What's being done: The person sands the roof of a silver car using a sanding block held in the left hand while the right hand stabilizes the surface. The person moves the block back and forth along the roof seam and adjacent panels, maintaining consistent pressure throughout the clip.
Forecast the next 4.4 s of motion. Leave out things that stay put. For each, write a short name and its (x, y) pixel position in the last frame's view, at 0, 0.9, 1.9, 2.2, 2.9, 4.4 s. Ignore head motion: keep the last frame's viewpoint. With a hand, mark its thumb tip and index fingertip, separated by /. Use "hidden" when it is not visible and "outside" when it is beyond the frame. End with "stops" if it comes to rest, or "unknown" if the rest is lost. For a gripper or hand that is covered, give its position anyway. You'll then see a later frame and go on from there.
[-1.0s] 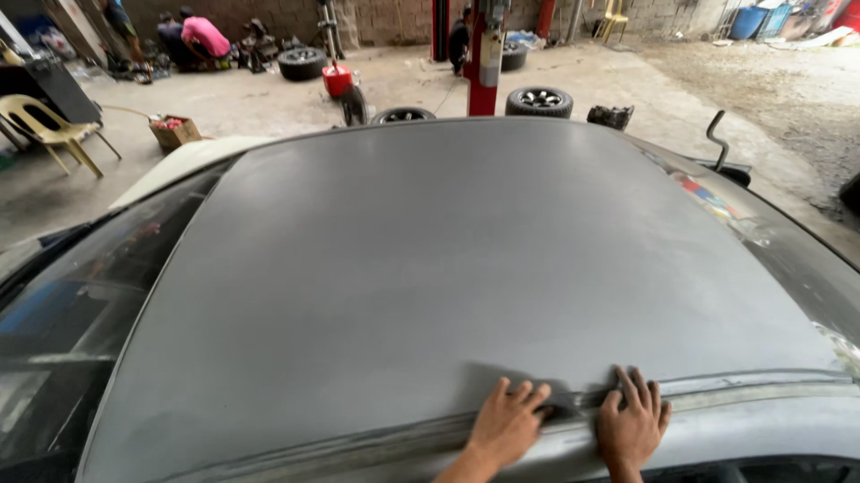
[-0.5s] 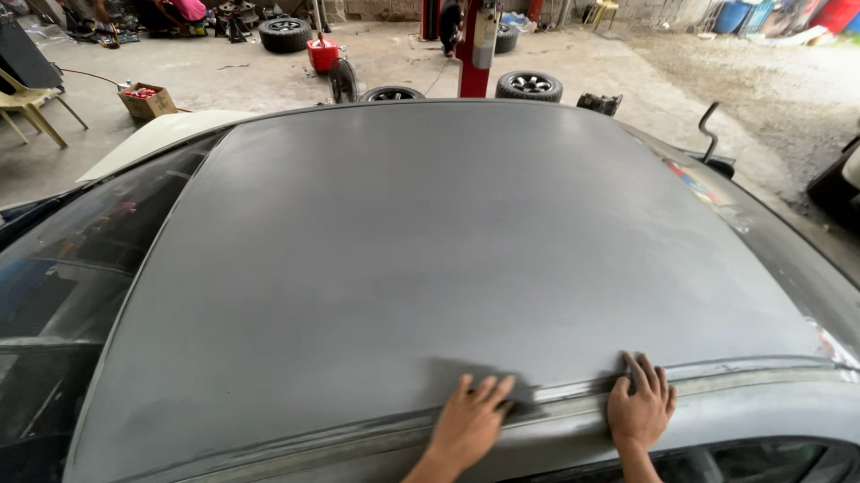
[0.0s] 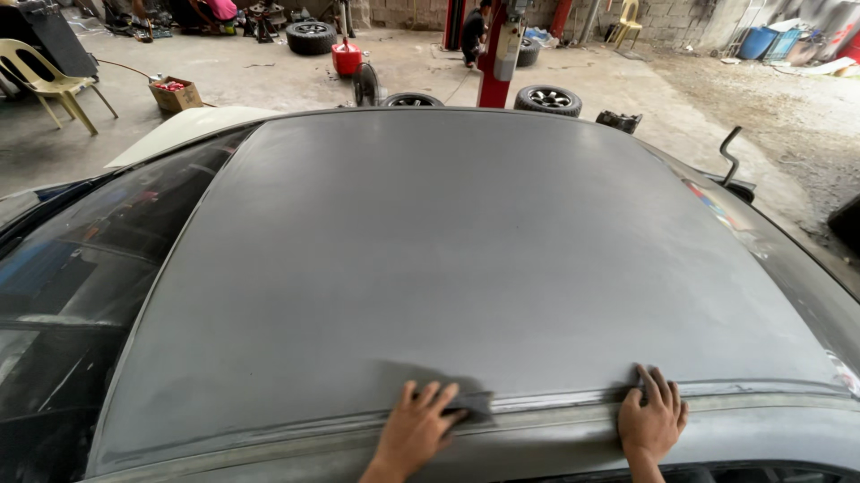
dark gray sanding block: (466, 405) (436, 402) (456, 405) (440, 407) (463, 404) (486, 397)
left hand: (456, 440)/(468, 411) (432, 428)/(443, 409) (436, 433)/(445, 412) (432, 429)/(437, 413) (454, 429)/(455, 413) (466, 424)/(471, 403)
right hand: (639, 385)/(641, 361) (636, 380)/(638, 357) (636, 382)/(638, 357) (635, 382)/(637, 358) (640, 375)/(636, 354) (634, 361)/(628, 354)

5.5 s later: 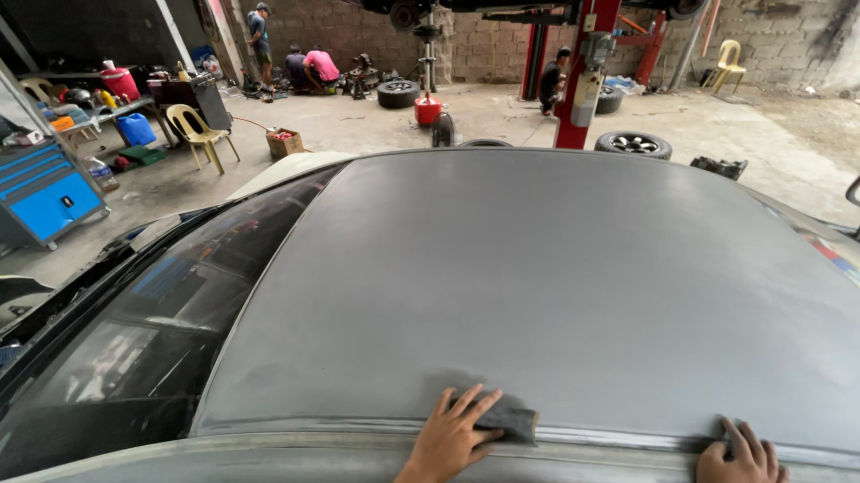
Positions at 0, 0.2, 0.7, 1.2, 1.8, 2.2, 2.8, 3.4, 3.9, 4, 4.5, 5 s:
dark gray sanding block: (508, 424) (546, 427) (547, 430) (539, 429) (533, 429) (543, 426) (513, 427) (510, 425) (509, 420) (543, 427) (557, 427) (568, 431)
left hand: (497, 453)/(504, 436) (522, 456)/(529, 437) (534, 461)/(541, 439) (524, 457)/(530, 438) (510, 457)/(519, 440) (520, 452)/(525, 440) (501, 454)/(508, 440) (496, 453)/(503, 440) (496, 454)/(504, 440) (521, 454)/(528, 439) (533, 455)/(537, 444) (539, 461)/(546, 445)

